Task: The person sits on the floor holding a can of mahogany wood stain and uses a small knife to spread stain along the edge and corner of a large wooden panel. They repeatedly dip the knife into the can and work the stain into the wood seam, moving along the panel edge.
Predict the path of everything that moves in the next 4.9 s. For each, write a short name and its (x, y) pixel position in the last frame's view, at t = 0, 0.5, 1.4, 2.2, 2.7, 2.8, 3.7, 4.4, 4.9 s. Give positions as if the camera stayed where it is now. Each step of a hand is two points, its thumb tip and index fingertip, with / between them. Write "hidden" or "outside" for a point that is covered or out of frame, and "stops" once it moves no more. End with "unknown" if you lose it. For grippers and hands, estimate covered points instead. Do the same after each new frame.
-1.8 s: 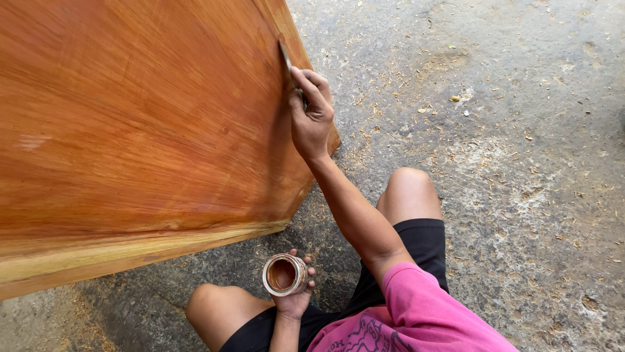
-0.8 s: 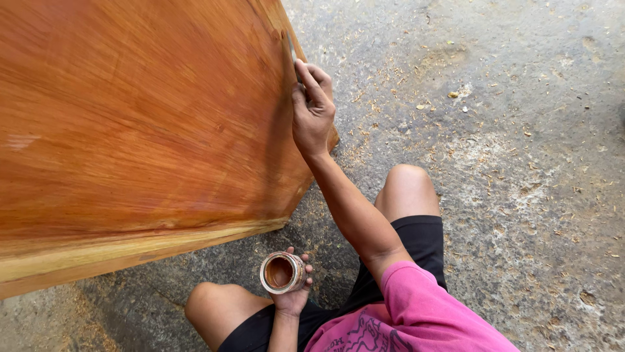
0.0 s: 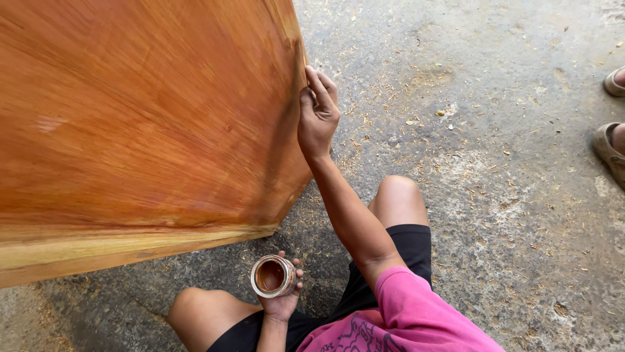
small can of mahogany wood stain: (272, 277) (276, 275) (274, 256) (247, 292) (236, 274) (233, 276) (230, 293) (231, 283) (215, 309)
small knife with dark handle: (306, 66) (318, 86) (320, 156) (287, 234) (259, 279) (242, 291) (201, 322) (267, 338) (248, 256)
left hand: (258, 271)/(283, 253) (259, 267)/(284, 249) (253, 259)/(276, 240) (218, 286)/(237, 260) (200, 273)/(221, 252) (197, 274)/(219, 252) (190, 282)/(218, 263) (199, 277)/(231, 263) (200, 300)/(225, 281)
right hand: (304, 90)/(309, 68) (319, 107)/(321, 88) (322, 163)/(318, 154) (295, 237)/(285, 234) (275, 277)/(255, 271) (276, 289)/(245, 284) (220, 331)/(207, 319) (273, 344)/(264, 333) (261, 261)/(246, 252)

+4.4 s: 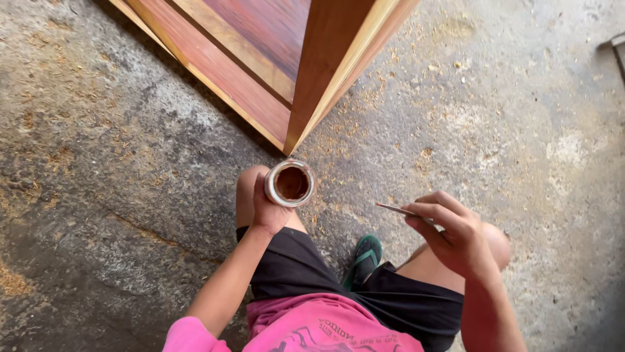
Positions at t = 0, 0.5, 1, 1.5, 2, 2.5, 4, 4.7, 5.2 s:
small can of mahogany wood stain: (290, 183) (273, 208) (291, 232) (293, 233) (291, 233) (293, 233) (311, 205) (345, 187) (391, 170)
small knife with dark handle: (402, 211) (365, 141) (345, 125) (339, 114) (339, 112) (341, 104) (352, 186) (364, 179) (417, 170)
left hand: (255, 173)/(289, 163) (255, 198)/(283, 181) (273, 227)/(293, 203) (279, 230)/(296, 206) (277, 231)/(293, 206) (277, 230)/(293, 205) (283, 204)/(314, 189) (314, 183)/(339, 174) (379, 196)/(355, 155)
right hand: (407, 217)/(405, 206) (372, 150)/(369, 136) (352, 126)/(350, 121) (345, 118)/(342, 113) (349, 111)/(347, 110) (349, 106)/(347, 105) (348, 220)/(341, 168) (348, 206)/(354, 152) (388, 193)/(412, 137)

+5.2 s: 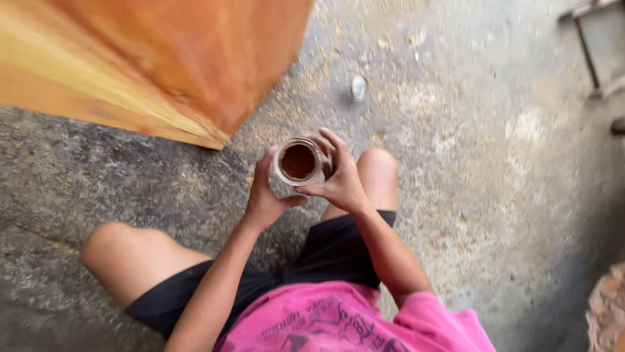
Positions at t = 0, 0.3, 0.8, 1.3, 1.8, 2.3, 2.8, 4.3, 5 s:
small can of mahogany wood stain: (298, 166) (290, 168) (291, 163) (289, 159) (282, 174) stops
small knife with dark handle: (328, 164) (364, 158) (355, 95) (339, 64) (332, 144) (317, 146) (293, 131) (295, 122) (299, 122)
round can lid with yellow underside: (358, 88) (358, 88) (358, 88) (329, 55) (312, 150) (289, 168) (290, 176) (282, 171) (282, 171)
left hand: (297, 194)/(265, 149) (306, 181)/(281, 141) (302, 174)/(282, 139) (303, 171)/(275, 139) (289, 143)/(316, 142) (305, 170)/(289, 136) (311, 187)/(286, 149) (362, 282)/(356, 274) (363, 284)/(353, 278)
right hand: (296, 193)/(321, 126) (344, 168)/(354, 135) (339, 87)/(343, 89) (327, 65)/(337, 64) (319, 145)/(327, 142) (299, 149)/(306, 142) (275, 136)/(286, 129) (281, 126)/(289, 126) (284, 124)/(292, 124)

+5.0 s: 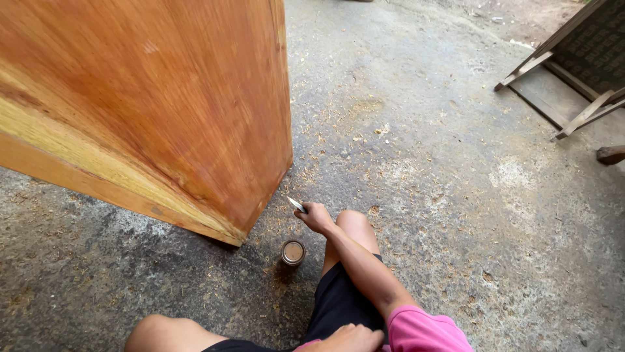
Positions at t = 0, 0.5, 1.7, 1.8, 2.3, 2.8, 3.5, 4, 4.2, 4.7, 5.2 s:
left hand: (386, 350)/(376, 346) (376, 344)/(374, 345) outside outside (375, 348)/(366, 342) outside outside outside (386, 351)/(379, 350) outside outside

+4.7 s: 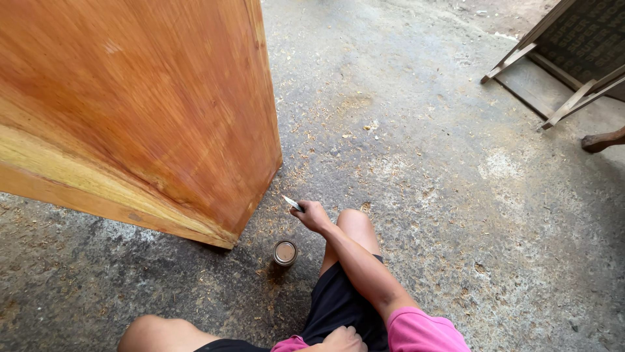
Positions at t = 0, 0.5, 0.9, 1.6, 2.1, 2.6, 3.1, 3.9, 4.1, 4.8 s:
small can of mahogany wood stain: (284, 255) (284, 255) (284, 255) (284, 255) (284, 255) (284, 255) (286, 253) (272, 256) (277, 248) (261, 253)
small knife with dark handle: (294, 204) (291, 205) (293, 204) (293, 204) (294, 206) (299, 205) (306, 200) (281, 233) (282, 220) (307, 219)
round can lid with yellow underside: (285, 251) (285, 251) (285, 251) (285, 251) (285, 251) (285, 251) (286, 249) (257, 268) (239, 261) hidden
left hand: (374, 350)/outside outside outside/(377, 349) outside/(378, 351) outside/(380, 351) (351, 299)/(351, 285) (294, 257)/(284, 228) (275, 276)/(246, 253) (259, 267)/(234, 247) (242, 228)/(264, 214)
right hand: (283, 208)/(289, 207) (281, 208)/(288, 209) (283, 207)/(289, 208) (282, 208)/(289, 208) (284, 211)/(289, 210) (285, 205)/(293, 204) (299, 205)/(299, 192) (277, 240)/(273, 240) (285, 223)/(269, 230) (294, 234)/(303, 220)

